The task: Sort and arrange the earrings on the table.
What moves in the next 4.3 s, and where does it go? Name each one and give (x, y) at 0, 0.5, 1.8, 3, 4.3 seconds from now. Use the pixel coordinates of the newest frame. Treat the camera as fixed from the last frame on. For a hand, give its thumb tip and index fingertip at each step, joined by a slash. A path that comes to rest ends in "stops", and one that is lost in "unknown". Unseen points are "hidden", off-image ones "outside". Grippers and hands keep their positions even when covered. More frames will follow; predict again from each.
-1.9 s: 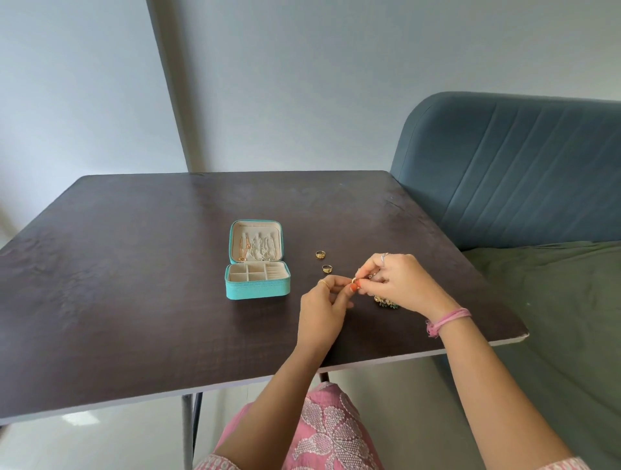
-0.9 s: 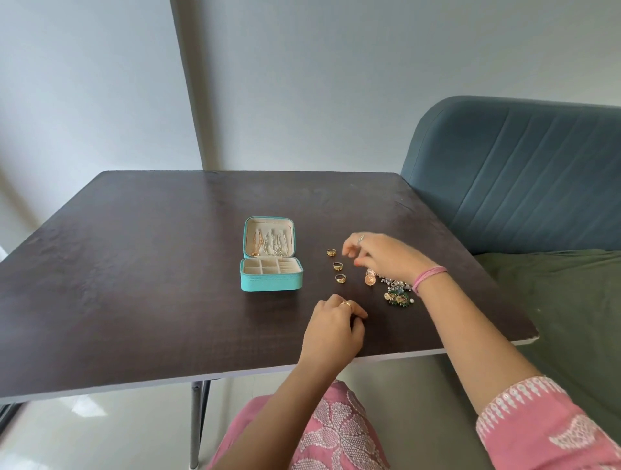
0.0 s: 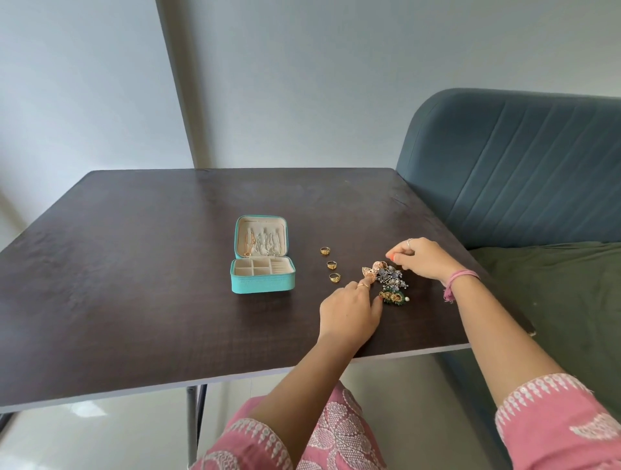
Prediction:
gold ring: hidden (389, 256) (341, 293) (342, 293) (339, 288)
green and gold earring: (387, 297) (387, 297) hidden (384, 280) (383, 281)
green and gold earring: (398, 298) (398, 298) (398, 298) (395, 281) (393, 281)
left hand: (380, 289)/(369, 268) (380, 291)/(370, 273) (380, 328)/(379, 320) (385, 316)/(385, 297) (258, 296)/(250, 285)
right hand: (393, 257)/(387, 257) (394, 251)/(392, 257) (347, 290)/(337, 288) (389, 283)/(401, 263) (342, 291)/(340, 292)

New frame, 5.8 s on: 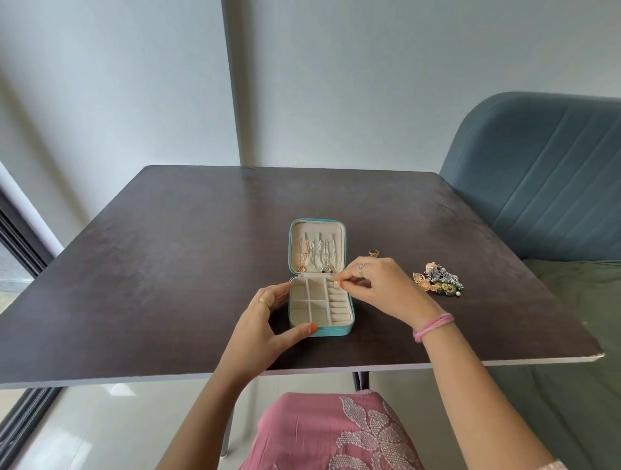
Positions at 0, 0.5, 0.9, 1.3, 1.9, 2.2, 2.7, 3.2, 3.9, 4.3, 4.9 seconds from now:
gold ring: (380, 268) (380, 268) (380, 268) (380, 268) (380, 268) (380, 268) (380, 268) (369, 271) (334, 302) (333, 304) (337, 300)
gold ring: hidden hidden hidden (371, 279) (336, 297) stops
right hand: (342, 281)/(331, 273) (347, 279)/(334, 275) (383, 279)/(379, 272) (375, 278)/(367, 276) (341, 297)/(331, 289) (336, 294)/(327, 289) (380, 269)/(379, 260) (374, 268)/(367, 270) (337, 295)/(331, 291) (335, 298)/(330, 292) (372, 253)/(374, 244)

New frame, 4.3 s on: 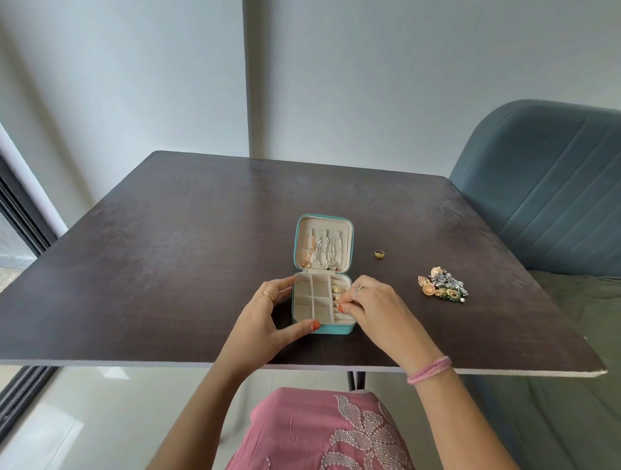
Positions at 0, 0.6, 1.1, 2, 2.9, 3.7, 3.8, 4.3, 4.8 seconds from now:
turquoise jewelry box: (323, 274) (324, 274) (324, 275) (323, 275) (321, 273) (319, 268) (318, 268) (308, 267) (308, 267)
gold ring: (379, 254) (378, 253) (360, 281) (339, 312) (346, 295) stops
left hand: (318, 326)/(300, 276) (318, 326)/(299, 276) (318, 326)/(299, 274) (319, 327)/(299, 275) (319, 323)/(292, 272) (336, 290)/(335, 278) (342, 284)/(341, 274) (402, 256)/(400, 245) (418, 264)/(416, 271)
right hand: (340, 298)/(335, 291) (378, 254)/(381, 246) (366, 277)/(355, 276) (341, 320)/(341, 312) (356, 314)/(358, 296) (358, 296)/(355, 285) (359, 292)/(356, 284) (396, 281)/(390, 277) (456, 265)/(440, 259)

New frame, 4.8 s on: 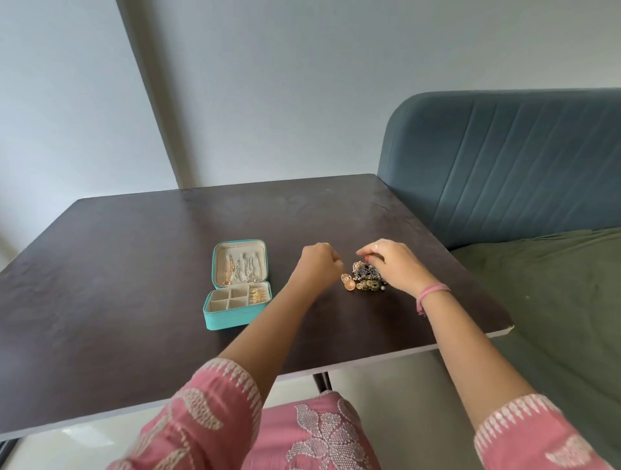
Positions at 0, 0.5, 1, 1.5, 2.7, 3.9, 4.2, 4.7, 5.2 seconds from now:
peach drop earring: (348, 282) (351, 284) (345, 268) (339, 251) (298, 268) stops
peach drop earring: (358, 266) (361, 264) (365, 261) (367, 247) (310, 268) stops
left hand: (333, 262)/(335, 269) (347, 272)/(342, 280) (343, 271)/(344, 273) (335, 245)/(340, 237) (291, 264)/(299, 265) (344, 266)/(348, 263) (360, 285)/(351, 280) (359, 283)/(354, 283) (359, 278)/(358, 276)
right hand: (371, 256)/(358, 253) (364, 262)/(346, 266) (365, 255)/(359, 251) (368, 238)/(365, 231) (310, 258)/(307, 258) (379, 253)/(373, 248) (382, 283)/(376, 273) (373, 285)/(367, 279) (380, 281)/(378, 278)

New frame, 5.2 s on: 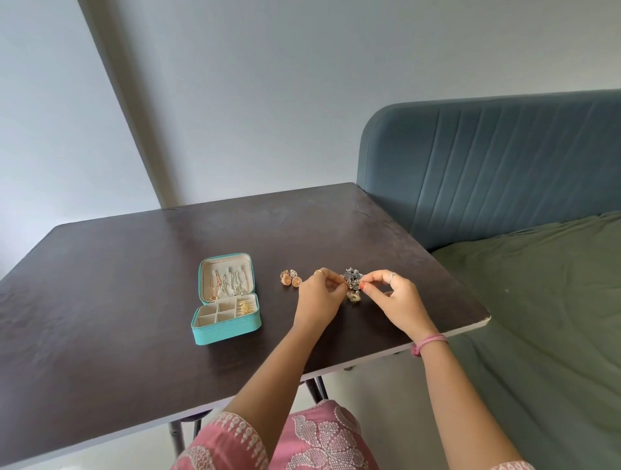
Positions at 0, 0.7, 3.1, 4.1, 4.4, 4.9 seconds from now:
green and gold earring: (346, 284) (327, 264) (309, 267) stops
green and gold earring: (354, 296) (349, 299) (320, 264) stops
left hand: (343, 283)/(342, 281) (324, 264)/(329, 258) (309, 245)/(313, 247) (347, 293)/(347, 289) (354, 290)/(351, 288) (356, 285)/(354, 267)
right hand: (364, 284)/(362, 282) (340, 301)/(336, 290) (334, 246)/(328, 245) (366, 284)/(361, 277) (363, 279)/(361, 278) (364, 272)/(368, 275)

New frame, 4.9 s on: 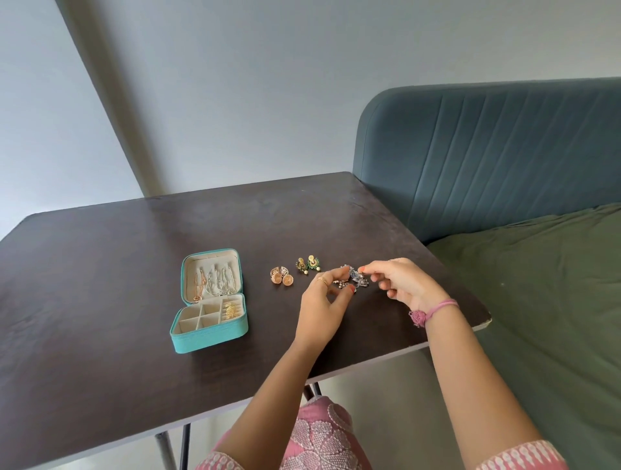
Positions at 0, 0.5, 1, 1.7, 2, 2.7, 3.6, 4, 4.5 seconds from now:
thin silver dangling earring: hidden (342, 273) (319, 287) (317, 295) (323, 291) (336, 291) (331, 292) (332, 291) (338, 276)
left hand: (351, 286)/(350, 266) (343, 273)/(343, 263) (316, 278)/(321, 269) (313, 286)/(316, 277) (327, 290)/(327, 280) (333, 286)/(338, 280) (333, 290)/(333, 283) (336, 287)/(336, 283) (342, 275)/(340, 270)
right hand: (360, 271)/(364, 274) (345, 264)/(347, 271) (356, 266)/(352, 267) (352, 272)/(362, 282) (356, 265)/(363, 273) (353, 280)/(351, 278) (362, 270)/(348, 261) (360, 270)/(351, 259) (358, 274)/(355, 261)

